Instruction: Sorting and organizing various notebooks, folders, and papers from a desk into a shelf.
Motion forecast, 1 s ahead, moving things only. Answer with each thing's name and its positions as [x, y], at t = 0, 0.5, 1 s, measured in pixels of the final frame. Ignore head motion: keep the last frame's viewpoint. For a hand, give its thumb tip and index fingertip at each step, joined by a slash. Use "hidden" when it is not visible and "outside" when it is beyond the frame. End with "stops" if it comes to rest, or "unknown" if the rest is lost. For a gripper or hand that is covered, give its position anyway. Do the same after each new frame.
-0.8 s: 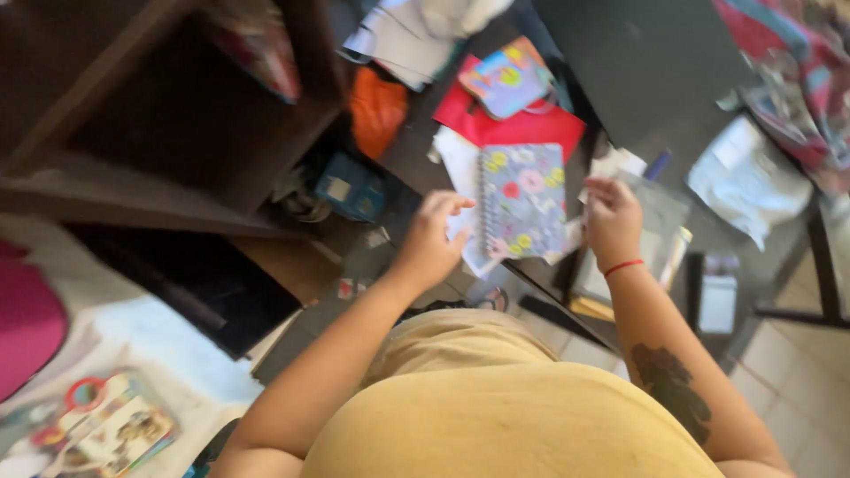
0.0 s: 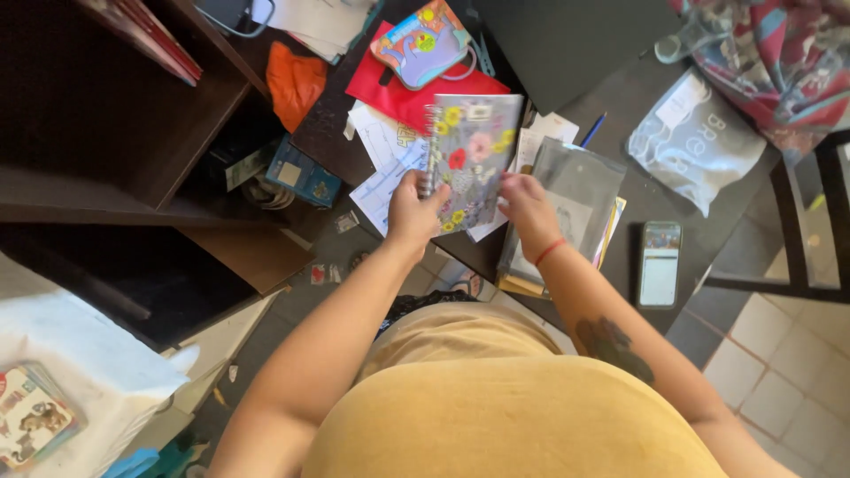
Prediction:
floral spiral notebook: [471, 159] [482, 229] [497, 227]
left hand: [448, 190]/[435, 188] [431, 199]/[429, 176] [515, 322]/[533, 276]
right hand: [508, 182]/[502, 179] [514, 169]/[480, 173] [489, 176]/[442, 167]

